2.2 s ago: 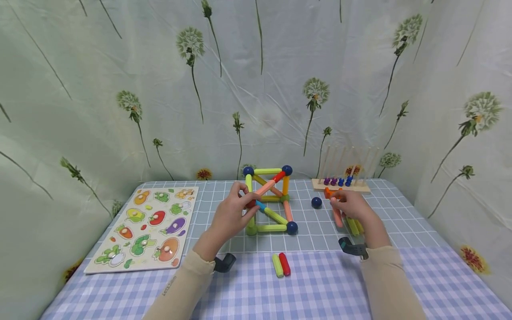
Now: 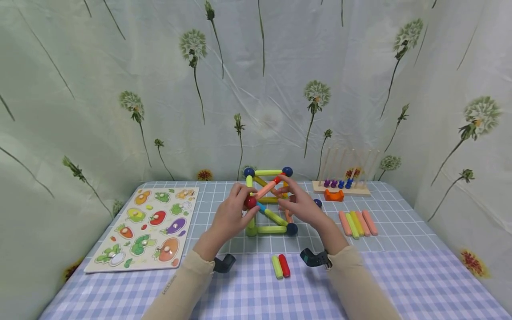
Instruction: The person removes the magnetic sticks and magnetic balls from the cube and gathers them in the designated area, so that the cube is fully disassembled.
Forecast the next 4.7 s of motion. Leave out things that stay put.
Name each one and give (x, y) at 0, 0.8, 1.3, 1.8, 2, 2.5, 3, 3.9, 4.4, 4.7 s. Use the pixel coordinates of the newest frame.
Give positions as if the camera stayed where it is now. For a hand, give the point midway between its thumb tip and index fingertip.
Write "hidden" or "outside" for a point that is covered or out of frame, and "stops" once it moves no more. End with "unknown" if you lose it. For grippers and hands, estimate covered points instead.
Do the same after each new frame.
long pink magnetic stick: (265, 190) (267, 194) (268, 195) (270, 206) (270, 211) (291, 209) (314, 205) (336, 225) (340, 226) (340, 224)
right hand: (275, 189) (272, 191) (276, 190) (278, 210) (275, 218) (290, 204) (307, 195) (327, 214) (330, 218) (329, 210)

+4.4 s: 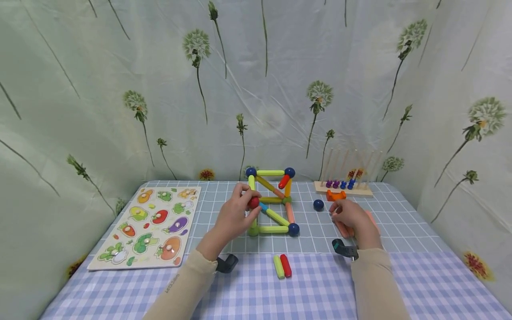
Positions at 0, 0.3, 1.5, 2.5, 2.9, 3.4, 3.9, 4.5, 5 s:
short red magnetic stick: (285, 181) (285, 181) (284, 181) (296, 184) (297, 184) (299, 188) (303, 205) (297, 243) (297, 262)
right hand: (332, 218) (331, 210) (283, 184) (290, 184) (292, 183) (294, 189) (298, 206) (291, 240) (289, 255)

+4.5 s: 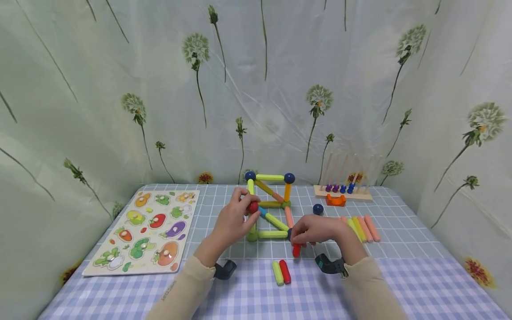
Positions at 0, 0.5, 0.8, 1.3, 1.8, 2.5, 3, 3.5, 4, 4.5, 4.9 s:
magnetic stick-and-ball cube: (270, 207) (270, 207) (270, 207) (270, 207) (270, 207) (270, 206) (266, 205) (259, 205) (260, 206) (260, 207) (265, 212)
short red magnetic stick: (297, 248) (296, 267) (292, 270) stops
red magnetic ball: (253, 207) (253, 207) (253, 207) (253, 207) (253, 207) (251, 206) (252, 208) (272, 209) (278, 207) (285, 206) (292, 202)
long lime-green magnetic stick: hidden hidden hidden hidden (252, 223) (252, 222) (254, 224) (271, 224) (275, 223) (282, 222) (289, 217)
long pink magnetic stick: hidden hidden hidden hidden hidden hidden hidden (254, 214) (259, 214) (267, 215) (274, 214)
long lime-green magnetic stick: (251, 188) (251, 188) (251, 188) (251, 188) (251, 188) (250, 189) (248, 192) (253, 200) (257, 200) (262, 202) (269, 204)
left hand: (257, 209) (258, 208) (258, 208) (257, 209) (251, 212) (250, 237) (251, 238) (265, 242) (235, 228) (242, 225) (246, 233)
right hand: (291, 245) (289, 261) (283, 261) (282, 240) (288, 235) (287, 234) (287, 230) (285, 220) (276, 230) (275, 237) (286, 220)

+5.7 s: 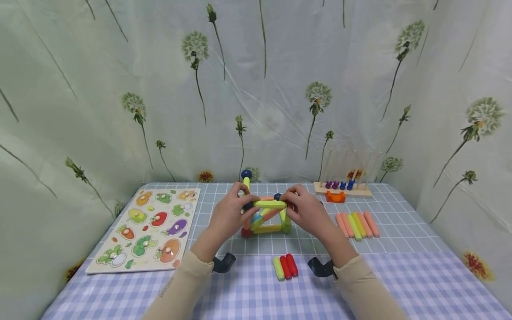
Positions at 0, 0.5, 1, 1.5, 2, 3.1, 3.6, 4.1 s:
red magnetic ball: (290, 203) (291, 203) (294, 198) (294, 198) (294, 197) (305, 190) (317, 190) (328, 202)
right hand: (282, 206) (284, 205) (284, 199) (284, 199) (284, 199) (295, 188) (311, 188) (324, 203)

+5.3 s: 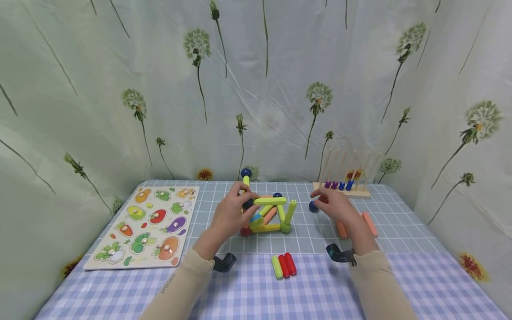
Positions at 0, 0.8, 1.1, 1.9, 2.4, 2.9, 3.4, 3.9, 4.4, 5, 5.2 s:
long lime-green magnetic stick: (290, 212) (303, 219) (319, 222) (334, 228) (338, 226) stops
long pink magnetic stick: (270, 215) (270, 215) (270, 215) (270, 215) (270, 215) (270, 216) (270, 215) (279, 209) (311, 205) (325, 224) (327, 226)
right hand: (310, 201) (302, 216) (311, 215) (308, 211) (278, 212) (274, 214) (274, 213) (280, 203) (307, 196) (320, 213) (319, 216)

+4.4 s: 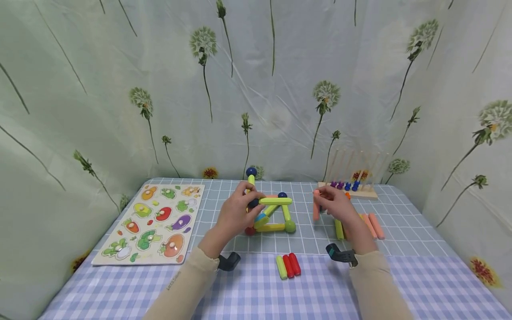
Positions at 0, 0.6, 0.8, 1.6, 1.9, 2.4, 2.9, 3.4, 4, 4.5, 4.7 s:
long pink magnetic stick: (316, 205) (331, 225) (333, 227) (344, 231) stops
long lime-green magnetic stick: (276, 201) (276, 201) (276, 201) (276, 201) (276, 201) (277, 204) (287, 199) (315, 200) (328, 216) (334, 224) (334, 225)
right hand: (312, 196) (325, 213) (324, 216) (320, 207) (288, 200) (281, 209) (290, 198) (312, 192) (323, 206) (325, 216) (326, 217)

